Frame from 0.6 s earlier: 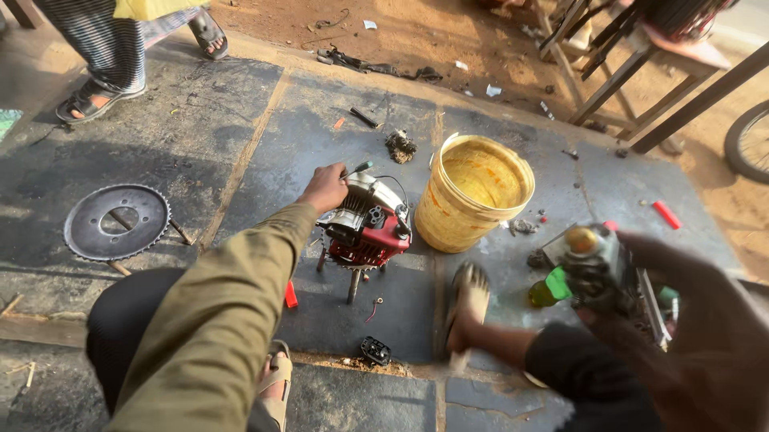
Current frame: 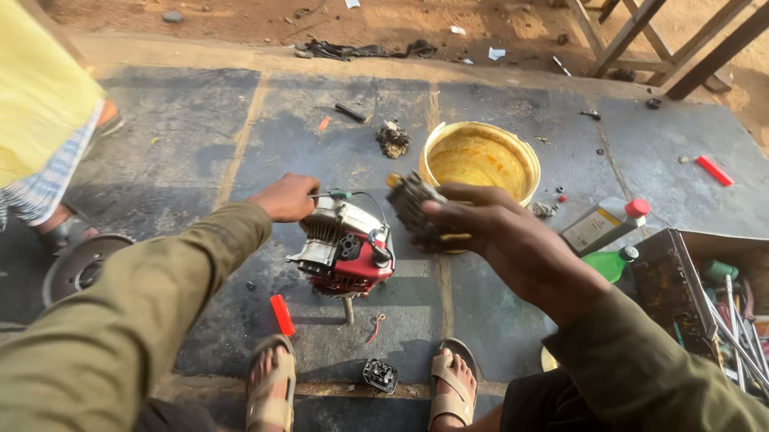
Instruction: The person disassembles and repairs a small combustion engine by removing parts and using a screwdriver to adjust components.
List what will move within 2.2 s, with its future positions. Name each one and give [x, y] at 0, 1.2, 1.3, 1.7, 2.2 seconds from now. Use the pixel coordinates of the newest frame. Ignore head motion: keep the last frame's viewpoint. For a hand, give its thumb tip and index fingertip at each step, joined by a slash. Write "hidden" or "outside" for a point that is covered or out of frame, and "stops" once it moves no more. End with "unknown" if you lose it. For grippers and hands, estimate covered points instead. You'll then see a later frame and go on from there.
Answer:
small metal carburetor: [417, 210] [429, 210] [433, 220] [401, 266] [394, 301]
green-handled screwdriver: [329, 194] [324, 170] [333, 159] [322, 223] [361, 262]
left hand: [310, 202]/[315, 196] [317, 184]/[318, 186] [327, 178]/[331, 181] [325, 260]/[332, 261] [360, 294]/[369, 289]
right hand: [444, 209]/[432, 197] [447, 188]/[429, 228] [453, 198]/[436, 236] [413, 286]/[397, 246] [416, 332]/[411, 252]

